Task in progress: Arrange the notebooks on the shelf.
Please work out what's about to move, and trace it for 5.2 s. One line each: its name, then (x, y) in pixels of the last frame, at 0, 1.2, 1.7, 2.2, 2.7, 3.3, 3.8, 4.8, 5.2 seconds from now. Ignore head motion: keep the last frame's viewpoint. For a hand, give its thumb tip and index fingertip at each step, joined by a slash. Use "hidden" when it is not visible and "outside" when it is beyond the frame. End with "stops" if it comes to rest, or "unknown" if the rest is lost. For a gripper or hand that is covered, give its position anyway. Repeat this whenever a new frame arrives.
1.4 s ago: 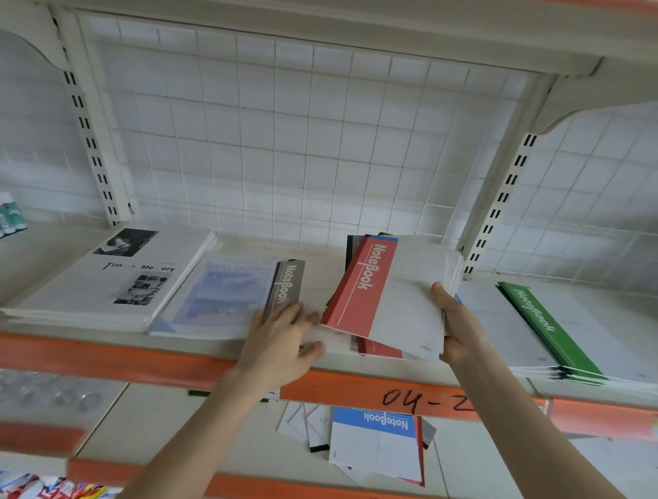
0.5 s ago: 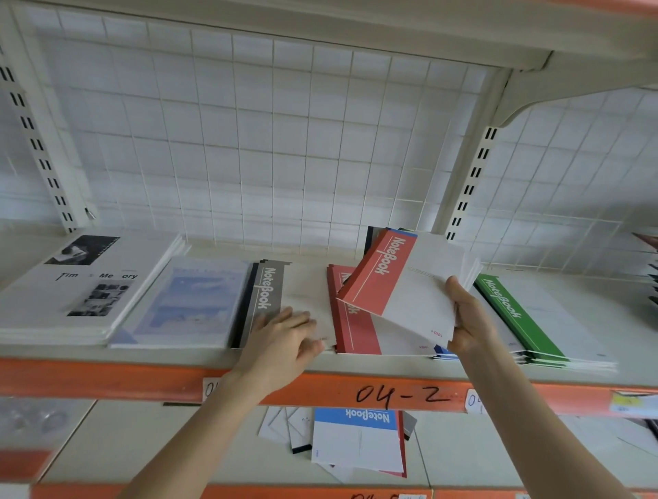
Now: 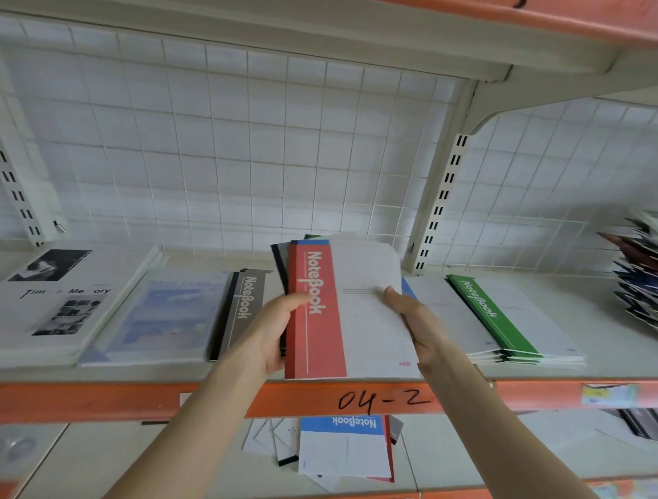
red-striped notebook: (347, 309) (394, 310) (358, 315) hidden hidden hidden (351, 311) stops
blue-striped notebook: hidden (288, 303) (255, 306) (353, 306) (446, 315) stops
gray-striped notebook: hidden (223, 268) (181, 273) (282, 273) (332, 292) (334, 298) (299, 293) (267, 309) (255, 315)
green-striped notebook: hidden hidden hidden hidden hidden hidden (243, 307) (243, 302) (366, 293)
gray-striped notebook: hidden hidden hidden hidden hidden hidden (198, 282) (172, 277) (305, 261)
left hand: (316, 295)/(323, 303) (255, 286)/(256, 288) (218, 299)/(216, 299) (328, 303)/(318, 289) (330, 281)/(329, 278) (338, 296)/(326, 277) (229, 304)/(223, 298) (203, 316)/(205, 304) (339, 298)/(327, 278)
right hand: (373, 291)/(363, 296) (420, 306)/(428, 291) (375, 311)/(387, 303) (383, 307)/(392, 299) (484, 307)/(482, 293) (383, 303)/(402, 319) (343, 303)/(350, 297) (290, 297)/(289, 320) (398, 313)/(406, 316)

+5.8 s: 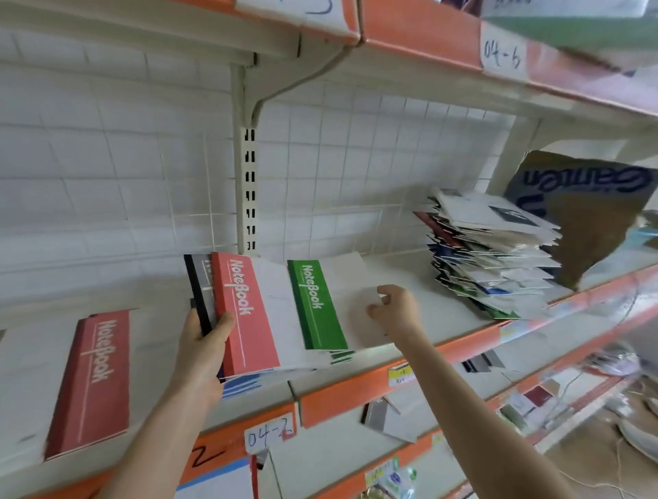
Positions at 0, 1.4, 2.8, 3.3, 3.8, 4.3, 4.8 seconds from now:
red-striped notebook: (267, 312) (212, 327) hidden hidden (147, 357) stops
blue-striped notebook: hidden (101, 352) (208, 325) (263, 332) stops
gray-striped notebook: (203, 288) (27, 332) (86, 362) (129, 349) (26, 371) outside outside
left hand: (232, 305)/(228, 295) (63, 361)/(49, 342) (41, 387)/(24, 355) (85, 385)/(66, 348) outside outside (17, 440)/(27, 395)
right hand: (371, 308)/(377, 289) (236, 314)/(246, 301) (247, 331)/(241, 317) (296, 325)/(299, 319) (149, 354)/(163, 331) (107, 379)/(126, 357) (78, 403)/(114, 369)

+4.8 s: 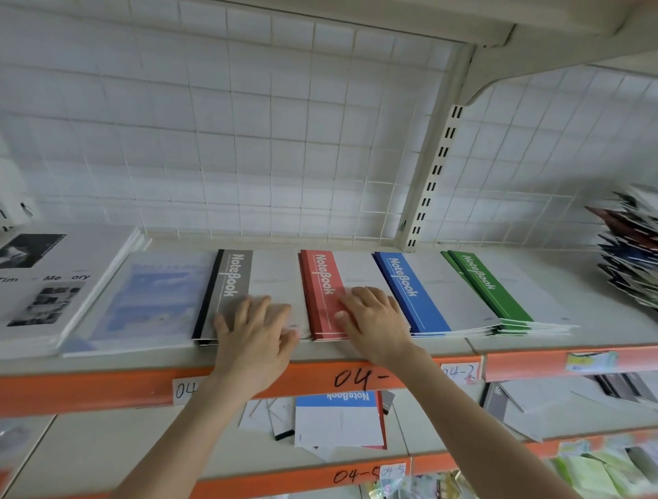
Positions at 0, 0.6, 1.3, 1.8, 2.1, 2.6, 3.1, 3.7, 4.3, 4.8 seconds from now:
white Time & Memory notebook: outside outside outside outside outside (603, 240) (536, 232) (543, 239) (481, 266) (546, 259)
left hand: (294, 322)/(289, 296) (483, 296)/(454, 291) (597, 266)/(561, 263) (634, 239)/(600, 236) (634, 212)/(651, 226) (599, 238)/(607, 214) (543, 238)/(540, 214) (572, 218)/(540, 226) (476, 287)/(479, 269) (568, 234)/(571, 250)
right hand: (332, 308)/(336, 293) (538, 291)/(525, 286) (656, 228)/outside outside outside outside (628, 255)/(620, 249) (587, 239)/(593, 231) (554, 231)/(545, 238) (593, 248)/(581, 232)

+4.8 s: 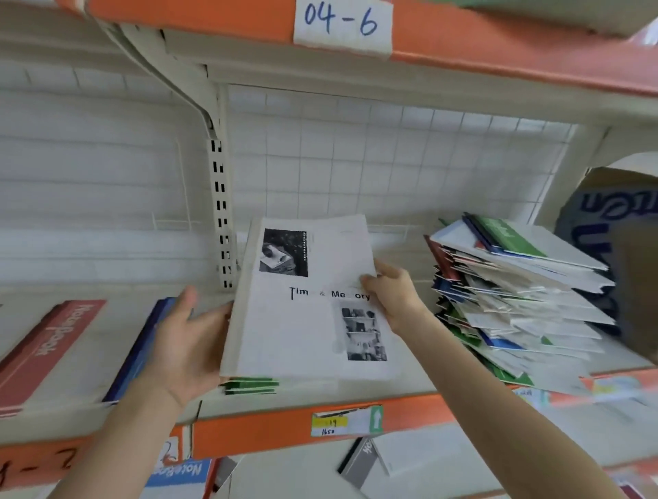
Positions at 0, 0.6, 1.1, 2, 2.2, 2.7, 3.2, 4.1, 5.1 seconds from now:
white Time & Memory notebook: (306, 298) (385, 287) (403, 289) (386, 293) (385, 294) (375, 297) (356, 294) (343, 241) (355, 236)
green-striped notebook: (535, 242) (535, 242) (540, 244) (465, 315) (465, 326) (444, 328) (422, 328) (386, 306) (402, 305)
gray-striped notebook: hidden hidden hidden (536, 240) (536, 240) (536, 240) (536, 240) (520, 235) (534, 234)
left hand: (217, 274)/(283, 289) (344, 301)/(342, 273) (365, 301)/(362, 271) (373, 289)/(375, 276) (380, 286)/(382, 274) (391, 311)/(374, 278) (366, 301)/(359, 283) (355, 301)/(352, 280) (369, 298)/(364, 274)
right hand: (360, 283)/(351, 265) (501, 229)/(504, 220) (504, 257)/(503, 249) (426, 367)/(417, 287) (419, 357)/(408, 291) (406, 307)/(412, 298) (404, 301)/(424, 291) (472, 242)/(497, 247) (531, 235)/(519, 214)

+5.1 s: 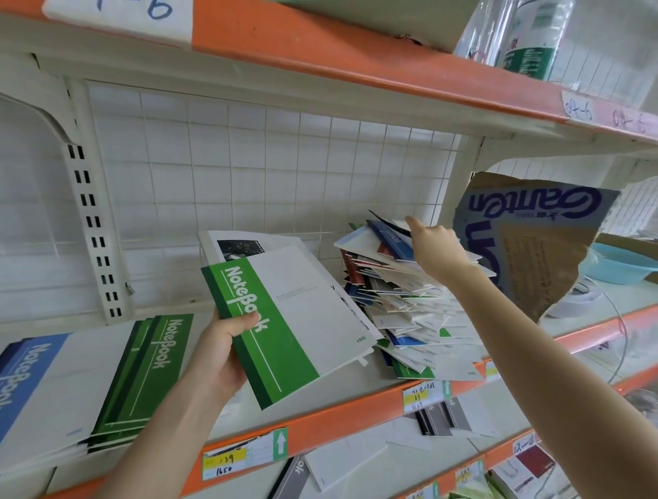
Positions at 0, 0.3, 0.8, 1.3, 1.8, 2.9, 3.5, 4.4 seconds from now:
white Time & Memory notebook: (242, 248) (244, 250) (233, 247) (225, 242) (233, 241) (225, 245) (222, 251) (215, 254)
green-striped notebook: (291, 319) (294, 323) (282, 331) (296, 373) (294, 372) (297, 371) (295, 366) (286, 384)
gray-striped notebook: (422, 235) (419, 236) (305, 281) (271, 303) (273, 304) (283, 357) (271, 359) hidden
blue-striped notebook: (396, 244) (396, 244) (396, 244) (396, 244) (415, 240) (265, 300) (244, 304) (187, 295)
red-striped notebook: hidden hidden hidden hidden hidden (423, 245) (298, 289) (269, 313)
Time & Memory notebook with pale blue spine: hidden hidden hidden hidden hidden (363, 240) (363, 240) (406, 246)
left hand: (263, 313)/(262, 288) (267, 317)/(265, 289) (250, 283)/(263, 274) (254, 303)/(262, 292) (256, 298)/(264, 288) (254, 297)/(254, 285) (240, 286)/(259, 283) (245, 310)/(248, 298)
right hand: (422, 236)/(412, 217) (415, 243)/(414, 254) (320, 310)/(308, 299) (357, 260)/(352, 252) (391, 252)/(396, 250) (371, 256)/(385, 249) (298, 324)/(288, 306) (390, 257)/(397, 257)

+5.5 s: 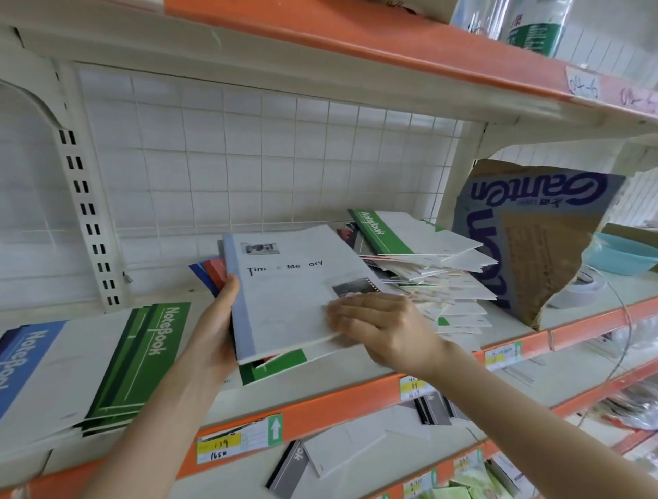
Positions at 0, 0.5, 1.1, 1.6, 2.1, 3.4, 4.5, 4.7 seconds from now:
green-striped notebook: (280, 363) (212, 416) outside hidden hidden hidden outside outside
blue-striped notebook: (203, 276) (139, 288) outside outside hidden hidden outside outside
red-striped notebook: (217, 274) (156, 288) outside outside hidden outside outside outside
Time & Memory notebook with pale blue spine: (300, 288) (251, 314) (107, 343) outside outside outside outside outside
left hand: (243, 272)/(267, 274) (196, 311)/(209, 308) (19, 328)/(14, 314) outside outside unknown
right hand: (351, 302)/(331, 311) (294, 307)/(294, 319) (168, 324)/(160, 318) (12, 341)/outside outside outside outside outside

